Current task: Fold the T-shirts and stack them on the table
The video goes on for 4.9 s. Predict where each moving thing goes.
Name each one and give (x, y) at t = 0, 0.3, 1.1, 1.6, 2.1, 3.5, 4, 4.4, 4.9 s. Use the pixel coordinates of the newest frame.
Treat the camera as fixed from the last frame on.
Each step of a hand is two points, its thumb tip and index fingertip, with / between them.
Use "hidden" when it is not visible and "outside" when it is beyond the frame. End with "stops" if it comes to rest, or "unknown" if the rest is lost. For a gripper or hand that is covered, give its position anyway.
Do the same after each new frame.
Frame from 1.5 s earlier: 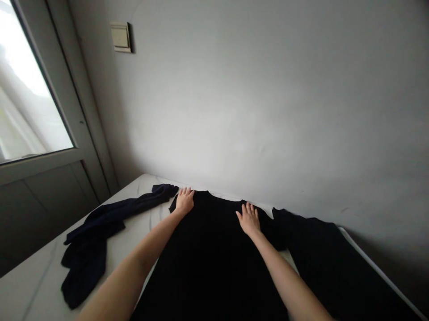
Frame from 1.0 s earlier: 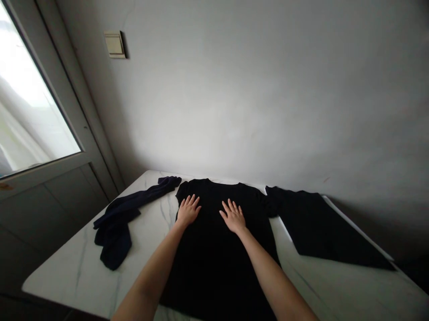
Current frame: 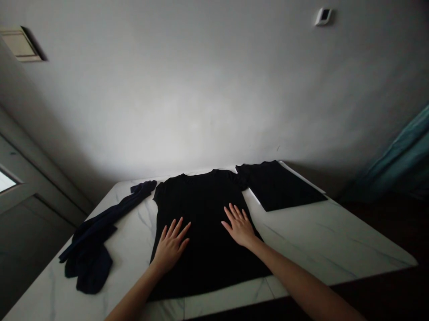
black T-shirt: (203, 227) (203, 226) (206, 227) (204, 219) (201, 215) (208, 210) (210, 213) (209, 217) (205, 218)
left hand: (187, 239)/(190, 224) (153, 265)/(155, 253) (147, 281)/(144, 277) (185, 256)/(182, 231) (178, 245)/(183, 243) (169, 183)/(170, 180) (163, 187)/(164, 182) (162, 189)/(160, 183) (162, 223)/(160, 219)
right hand: (221, 221)/(224, 208) (257, 232)/(258, 229) (269, 252)/(274, 251) (185, 219)/(181, 209) (169, 186)/(174, 180) (173, 184)/(174, 179) (172, 184)/(174, 179) (172, 184)/(174, 179) (154, 193)/(150, 188)

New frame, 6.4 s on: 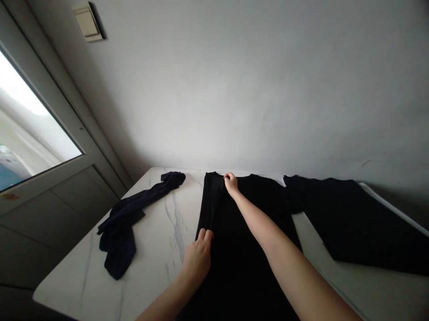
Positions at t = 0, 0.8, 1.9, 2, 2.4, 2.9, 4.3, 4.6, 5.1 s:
black T-shirt: (245, 239) (243, 240) (240, 231) (241, 232) (243, 236) (243, 242) stops
left hand: (201, 250)/(213, 241) (209, 220)/(213, 220) (207, 172)/(209, 172) (208, 172)/(209, 171) (215, 188)/(218, 184) (217, 190)/(220, 183) (220, 193)/(219, 181) (217, 191)/(219, 181) (216, 191)/(218, 181)
right hand: (226, 179)/(224, 178) (226, 179)/(223, 182) (233, 185)/(230, 183) (235, 186)/(232, 183) (226, 198)/(218, 198) (224, 203)/(229, 199) (223, 195)/(223, 190) (219, 194)/(220, 187) (216, 181)/(219, 178)

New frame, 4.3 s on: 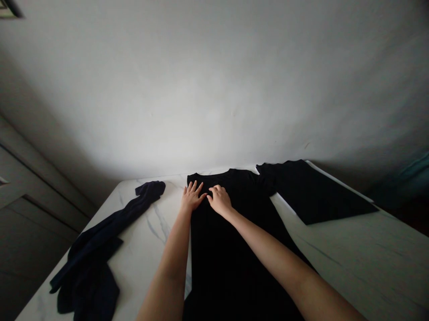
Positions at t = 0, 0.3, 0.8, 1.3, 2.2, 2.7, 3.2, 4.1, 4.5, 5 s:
black T-shirt: (236, 239) (235, 237) (235, 237) (238, 239) (247, 241) (249, 244) (247, 242) (244, 241) stops
left hand: (205, 194)/(202, 183) (202, 193)/(202, 183) (201, 193)/(201, 183) (202, 193)/(201, 183) (205, 282)/(200, 278) outside outside (216, 318)/(213, 266) outside/(214, 270) (202, 235)/(206, 229)
right hand: (209, 196)/(208, 190) (204, 195)/(204, 188) (199, 184)/(202, 180) (203, 190)/(205, 182) (213, 266)/(201, 263) (212, 304)/(213, 304) (219, 306)/(217, 308) (205, 208)/(210, 205) (208, 206)/(211, 206) (191, 266)/(191, 234)

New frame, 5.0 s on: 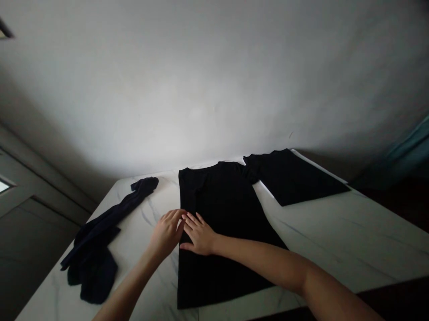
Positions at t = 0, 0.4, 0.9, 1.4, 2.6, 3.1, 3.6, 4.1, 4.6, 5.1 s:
black T-shirt: (223, 225) (225, 222) (219, 213) (219, 211) (220, 221) (221, 225) (221, 226) (223, 223) (219, 226) (221, 227)
left hand: (185, 218)/(189, 214) (217, 185)/(218, 179) (249, 165)/(249, 169) (232, 160)/(228, 161) (211, 175)/(208, 172) (224, 180)/(222, 176) (226, 176)/(220, 168) (239, 209)/(236, 212) (248, 215)/(253, 215) (250, 241)/(251, 217)
right hand: (178, 245)/(179, 220) (236, 184)/(234, 181) (254, 170)/(256, 169) (240, 175)/(238, 168) (237, 193)/(232, 189) (254, 210)/(255, 205) (278, 240)/(267, 230) (273, 243)/(265, 238) (270, 270)/(257, 260) (291, 268)/(284, 262)

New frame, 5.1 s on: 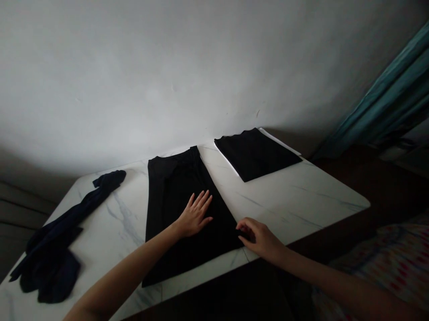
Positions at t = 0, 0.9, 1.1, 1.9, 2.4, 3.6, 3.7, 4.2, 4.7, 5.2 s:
black T-shirt: (184, 211) (185, 212) (183, 211) (182, 210) (182, 210) (184, 204) (184, 204) (181, 200) (177, 193) (178, 191)
left hand: (213, 218)/(214, 198) (220, 217)/(224, 208) (220, 203)/(225, 200) (201, 182)/(204, 182) (197, 177)/(198, 178) (188, 157)/(184, 157) (187, 157)/(184, 157) (183, 153)/(183, 153) (195, 148)/(192, 145) (193, 148)/(196, 147)
right hand: (243, 235)/(237, 231) (234, 233)/(231, 234) (230, 238)/(227, 239) (222, 254)/(219, 251) (209, 211)/(206, 194) (199, 169)/(196, 171) (199, 167)/(196, 169) (194, 168)/(195, 162) (192, 169)/(195, 161) (190, 169)/(195, 161)

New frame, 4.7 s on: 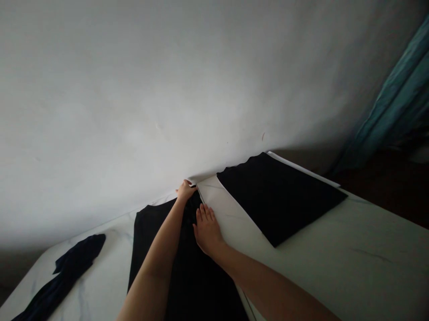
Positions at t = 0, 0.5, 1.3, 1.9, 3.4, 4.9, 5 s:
black T-shirt: (176, 267) (176, 264) (181, 274) (185, 285) (188, 277) (184, 305) (184, 304)
left hand: (196, 188)/(191, 184) (192, 188)/(197, 187) (198, 203)/(202, 193) (175, 208)/(169, 211) (164, 221)/(164, 214) (171, 234)/(181, 223) (172, 234)/(181, 224)
right hand: (193, 224)/(197, 209) (190, 226)/(196, 209) (190, 226)/(198, 208) (192, 201)/(190, 194) (189, 198)/(188, 191) (182, 236)/(179, 237) (183, 235)/(180, 235)

